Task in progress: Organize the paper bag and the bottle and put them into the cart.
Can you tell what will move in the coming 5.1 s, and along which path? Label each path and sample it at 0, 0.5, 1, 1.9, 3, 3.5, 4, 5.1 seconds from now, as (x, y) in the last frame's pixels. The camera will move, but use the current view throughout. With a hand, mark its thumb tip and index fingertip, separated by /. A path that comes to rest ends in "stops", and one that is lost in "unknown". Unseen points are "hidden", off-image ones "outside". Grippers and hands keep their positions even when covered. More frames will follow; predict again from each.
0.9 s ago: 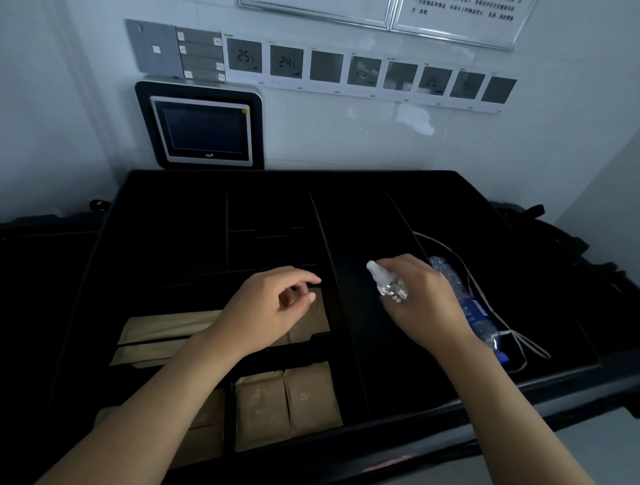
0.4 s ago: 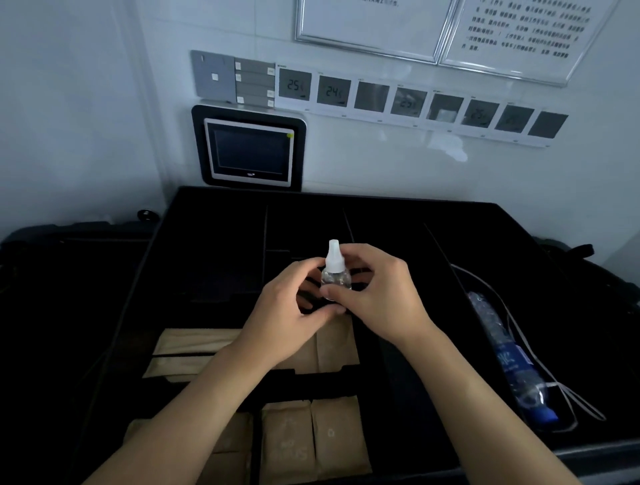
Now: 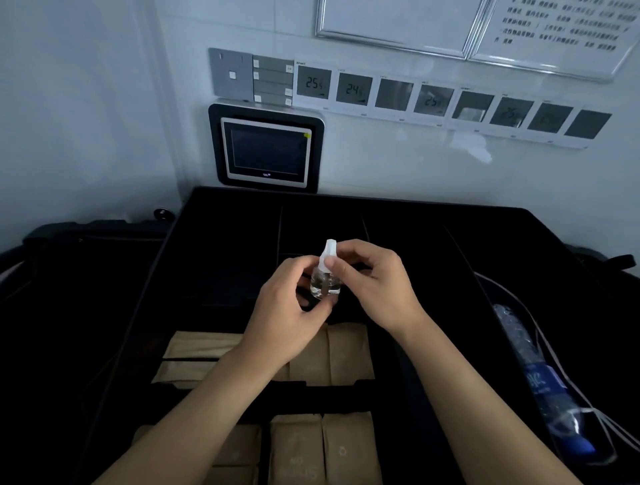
small clear bottle with white cap: (326, 272) (320, 273) (312, 272) (290, 279) (291, 290) (298, 289) stops
left hand: (335, 294)/(326, 261) (328, 289)/(320, 266) (319, 280)/(316, 258) (290, 282)/(282, 272) (287, 281)/(288, 277) (296, 277)/(295, 265) (298, 353)/(311, 335) (311, 353)/(344, 361)
right hand: (333, 256)/(327, 255) (333, 270)/(326, 262) (325, 288)/(320, 262) (332, 294)/(321, 276) (330, 295)/(319, 279) (335, 294)/(323, 278) (352, 322)/(362, 257) (343, 319)/(360, 257)

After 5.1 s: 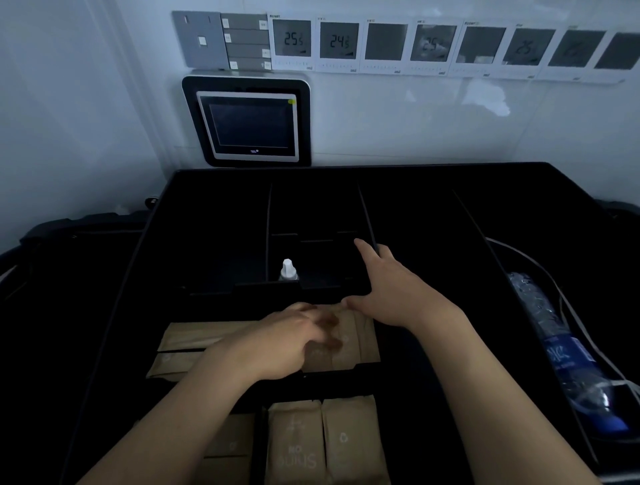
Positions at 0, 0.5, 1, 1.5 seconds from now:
left hand: (310, 337)/(344, 344) (304, 313)/(331, 324) (341, 467)/(363, 450) (330, 448)/(365, 457)

